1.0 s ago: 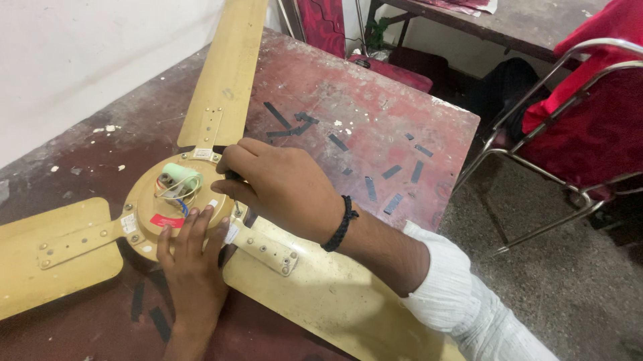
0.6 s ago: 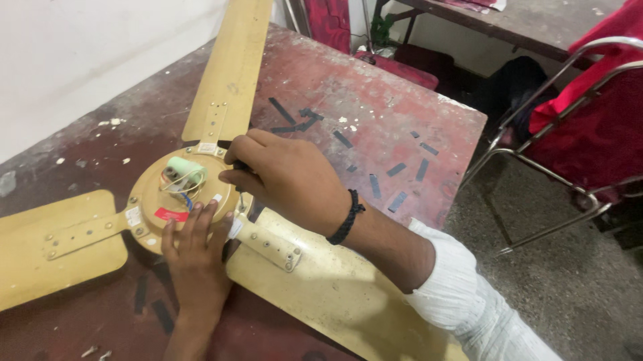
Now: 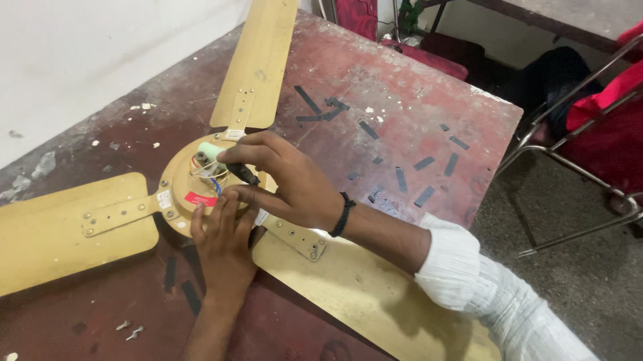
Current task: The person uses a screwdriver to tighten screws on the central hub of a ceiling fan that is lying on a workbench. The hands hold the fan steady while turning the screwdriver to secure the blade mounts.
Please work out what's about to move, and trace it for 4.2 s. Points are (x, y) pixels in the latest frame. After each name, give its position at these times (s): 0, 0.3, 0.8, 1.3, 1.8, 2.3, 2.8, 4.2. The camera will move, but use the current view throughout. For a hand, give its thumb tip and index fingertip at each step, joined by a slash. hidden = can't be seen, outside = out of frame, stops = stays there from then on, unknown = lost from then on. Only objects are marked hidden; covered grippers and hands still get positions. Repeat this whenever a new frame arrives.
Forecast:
black-handled screwdriver: (244, 175) (238, 162) (276, 152) (280, 154) (276, 158) (277, 160) (281, 160) (266, 178)
left hand: (261, 223)/(252, 205) (264, 224)/(256, 203) (255, 225)/(257, 205) (264, 225)/(255, 205) (266, 227)/(260, 203) (268, 232)/(264, 199) (277, 234)/(277, 212) (279, 238)/(275, 209)
right hand: (233, 190)/(225, 155) (227, 174)/(223, 147) (264, 155)/(278, 115) (266, 157)/(293, 117) (262, 166)/(288, 121) (263, 169)/(291, 122) (260, 171)/(294, 122) (264, 187)/(255, 157)

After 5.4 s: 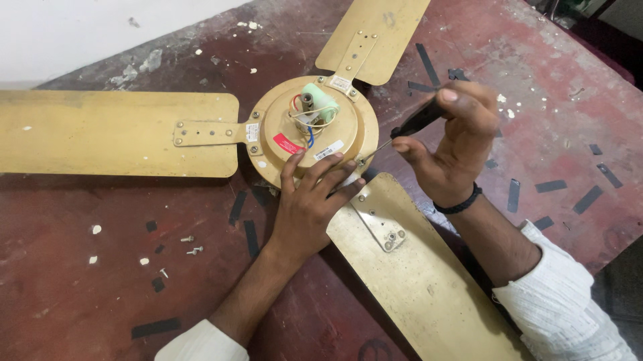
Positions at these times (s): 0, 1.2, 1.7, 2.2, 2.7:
black-handled screwdriver: (407, 126) (404, 118) (402, 133) (479, 188) (479, 188)
right hand: (402, 139)/(447, 99) (392, 125)/(434, 84) (419, 142)/(414, 122) (357, 166)/(371, 163) (364, 166)/(375, 156)

